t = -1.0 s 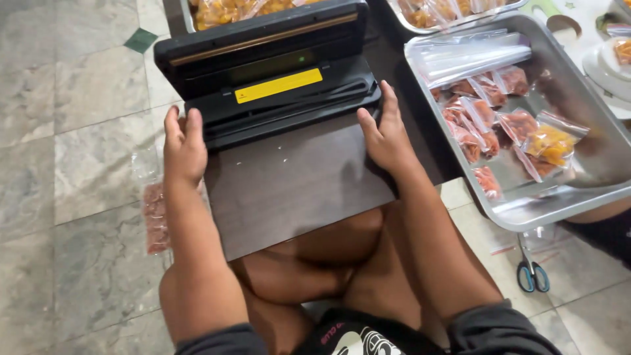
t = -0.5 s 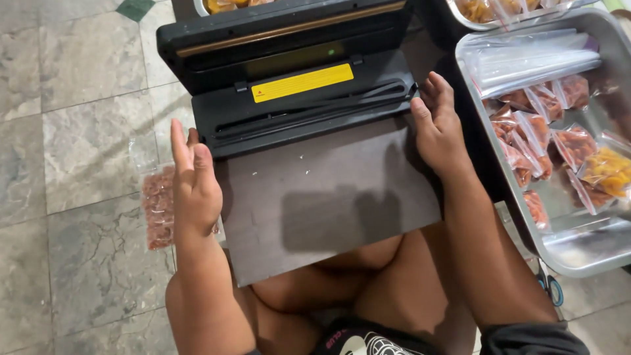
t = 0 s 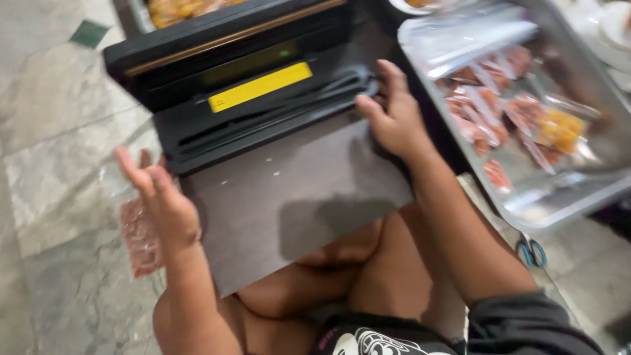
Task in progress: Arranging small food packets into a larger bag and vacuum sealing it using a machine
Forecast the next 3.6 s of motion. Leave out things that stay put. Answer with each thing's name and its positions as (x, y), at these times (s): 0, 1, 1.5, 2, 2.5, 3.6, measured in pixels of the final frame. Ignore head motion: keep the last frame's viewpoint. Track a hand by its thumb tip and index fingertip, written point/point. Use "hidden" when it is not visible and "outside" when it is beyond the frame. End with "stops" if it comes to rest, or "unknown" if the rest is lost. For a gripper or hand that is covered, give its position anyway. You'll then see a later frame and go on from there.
small zip packet of red meat: (486, 105) (486, 105) (486, 105) (486, 105) (489, 103) (287, 209)
left hand: (144, 172)/(115, 155) (92, 231)/(95, 226) (81, 218)/(85, 214) (111, 195)/(124, 193) (109, 199)/(122, 195) (278, 199)/(282, 198)
right hand: (360, 98)/(380, 62) (458, 225)/(441, 226) outside (466, 67)/(469, 36) (511, 105)/(503, 107) (298, 198)/(297, 195)

